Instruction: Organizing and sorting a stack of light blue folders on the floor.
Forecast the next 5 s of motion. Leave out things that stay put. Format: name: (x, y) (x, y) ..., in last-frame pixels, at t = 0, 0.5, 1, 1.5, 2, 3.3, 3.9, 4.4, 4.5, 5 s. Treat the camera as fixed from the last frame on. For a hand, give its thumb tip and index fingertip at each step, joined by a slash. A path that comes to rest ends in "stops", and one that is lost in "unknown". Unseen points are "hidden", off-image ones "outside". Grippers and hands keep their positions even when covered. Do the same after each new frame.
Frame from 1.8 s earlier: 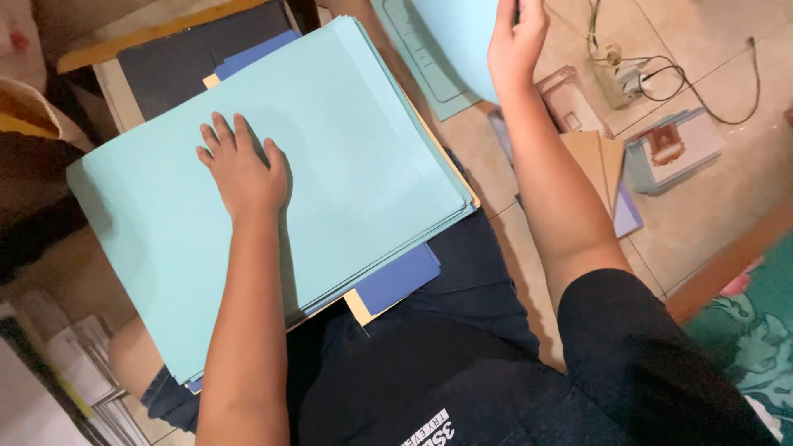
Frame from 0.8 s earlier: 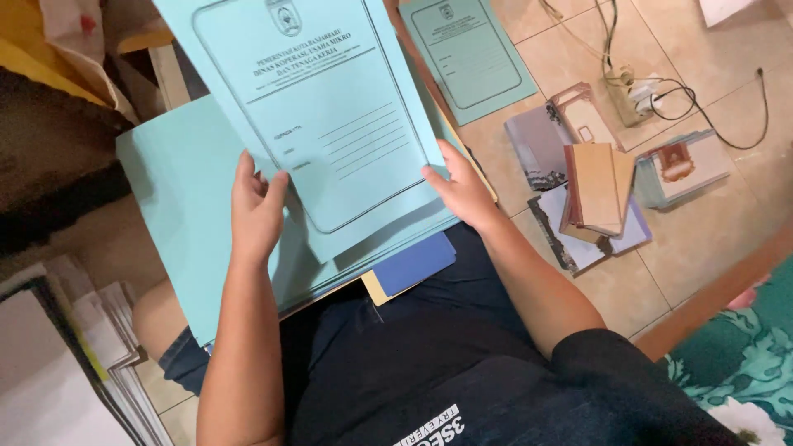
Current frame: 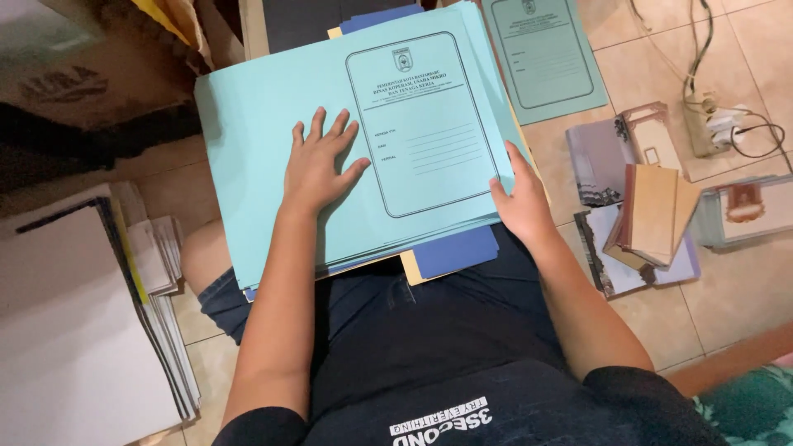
left hand: (370, 161)/(356, 126) (369, 166)/(354, 127) (369, 164)/(351, 126) (328, 147)/(331, 118) (290, 152)/(270, 129) (358, 116)/(347, 89) (378, 121)/(348, 89) (383, 121)/(348, 89) (380, 120)/(347, 83) (372, 117)/(345, 83)
right hand: (493, 184)/(508, 144) (488, 179)/(501, 147) (514, 143)/(490, 125) (366, 204)/(360, 158) (369, 209)/(359, 159) (509, 192)/(492, 157) (458, 161)/(474, 125) (448, 142)/(470, 102) (438, 100)/(461, 61) (439, 86)/(456, 48)

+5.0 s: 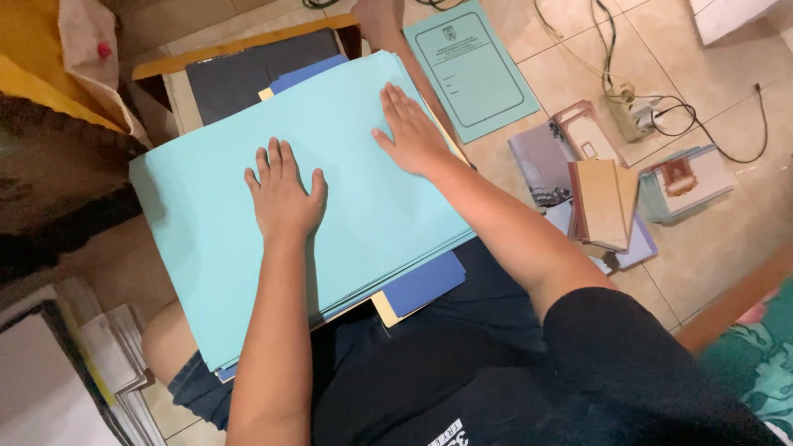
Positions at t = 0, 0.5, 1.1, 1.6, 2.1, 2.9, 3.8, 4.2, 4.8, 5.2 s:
left hand: (314, 171)/(282, 143) (279, 177)/(270, 143) (283, 185)/(271, 155) (279, 186)/(269, 156) (277, 183)/(268, 157) (282, 183)/(268, 157) (290, 171)/(265, 149) (289, 167)/(275, 145) (283, 141)/(265, 120) (290, 167)/(273, 139)
right hand: (374, 129)/(384, 92) (320, 219)/(303, 182) (296, 174)/(276, 144) (301, 183)/(281, 152) (282, 146)/(262, 116) (299, 176)/(279, 147) (367, 111)/(383, 75) (404, 186)/(417, 146) (350, 175)/(361, 133) (367, 112)/(388, 77)

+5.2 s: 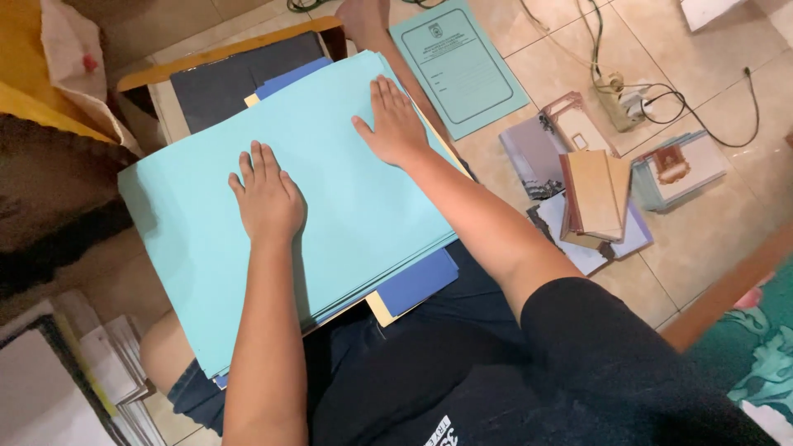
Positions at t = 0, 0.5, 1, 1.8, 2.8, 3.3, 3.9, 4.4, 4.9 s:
left hand: (280, 174)/(262, 147) (283, 172)/(267, 149) (254, 189)/(242, 153) (313, 179)/(290, 153) (310, 192)/(286, 168) (291, 159)/(259, 140) (289, 171)/(270, 144) stops
right hand: (355, 116)/(375, 80) (355, 226)/(358, 175) (264, 163)/(248, 131) (347, 157)/(340, 122) (375, 160)/(392, 118) (380, 160)/(388, 119) (405, 155)/(412, 117) (457, 131)/(463, 124) (472, 138)/(466, 136)

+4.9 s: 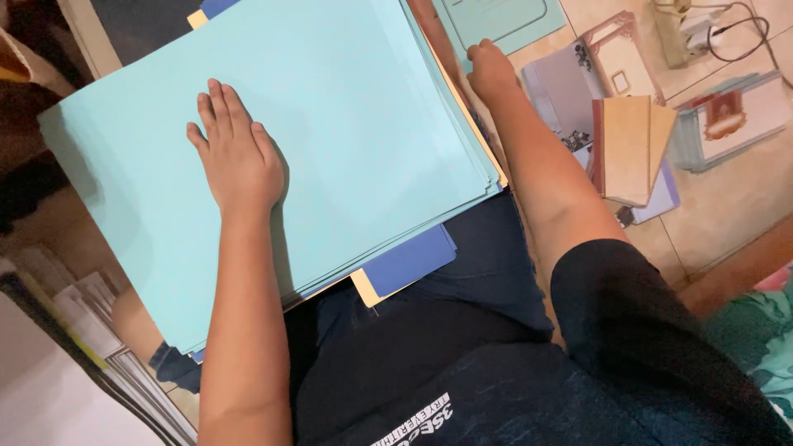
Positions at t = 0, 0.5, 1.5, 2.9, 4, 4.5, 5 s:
light blue printed folder: (498, 15) (498, 15) (498, 15) (498, 15) (518, 21) (520, 27) (517, 28)
right hand: (484, 73)/(478, 69) (475, 70)/(475, 65) (476, 78)/(480, 68) (486, 75)/(481, 75) (474, 85)/(470, 75) (474, 87)/(467, 67) (479, 82)/(477, 81)

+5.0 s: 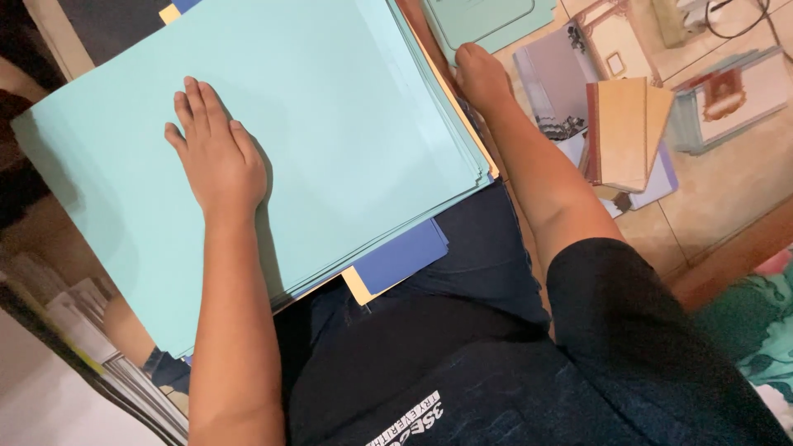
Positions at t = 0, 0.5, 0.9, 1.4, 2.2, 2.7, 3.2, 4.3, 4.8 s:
light blue printed folder: (486, 12) (476, 18) (478, 13) (480, 8) (274, 168) (313, 252) (284, 244) (277, 235) (230, 213)
left hand: (227, 125)/(202, 85) (226, 125)/(200, 84) (224, 124)/(198, 83) (226, 122)/(199, 81) (254, 203)/(255, 181) (325, 307)/(313, 253) (377, 292)/(346, 234) (362, 292)/(327, 226) (104, 320)/(99, 308)
right hand: (469, 70)/(466, 69) (490, 41)/(501, 26) (516, 25)/(535, 6) (524, 16)/(533, 6) (312, 273)/(312, 247) (324, 294)/(298, 222) (358, 234)/(351, 223) (347, 245)/(346, 233) (414, 170)/(409, 165)

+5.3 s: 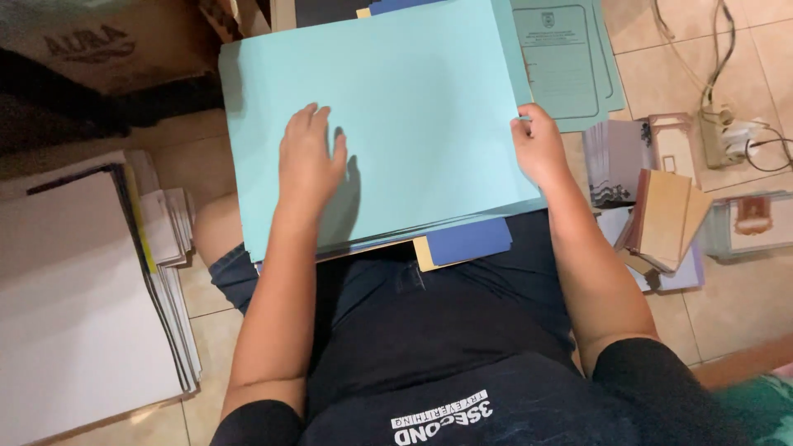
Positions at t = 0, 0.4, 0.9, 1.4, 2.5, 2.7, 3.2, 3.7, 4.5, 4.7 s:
left hand: (336, 138)/(323, 113) (392, 123)/(380, 97) (395, 126)/(381, 95) (405, 132)/(382, 98) (428, 110)/(393, 73) (427, 111)/(393, 74) (421, 108)/(389, 73) (402, 93)/(377, 58) (396, 83)/(363, 53) (397, 83)/(364, 54)
right hand: (519, 124)/(512, 120) (519, 119)/(512, 115) (503, 166)/(524, 130) (524, 144)/(520, 105) (480, 158)/(499, 116) (466, 136)/(492, 95) (466, 95)/(493, 63) (457, 103)/(496, 70) (443, 41)/(481, 12) (446, 37)/(476, 8)

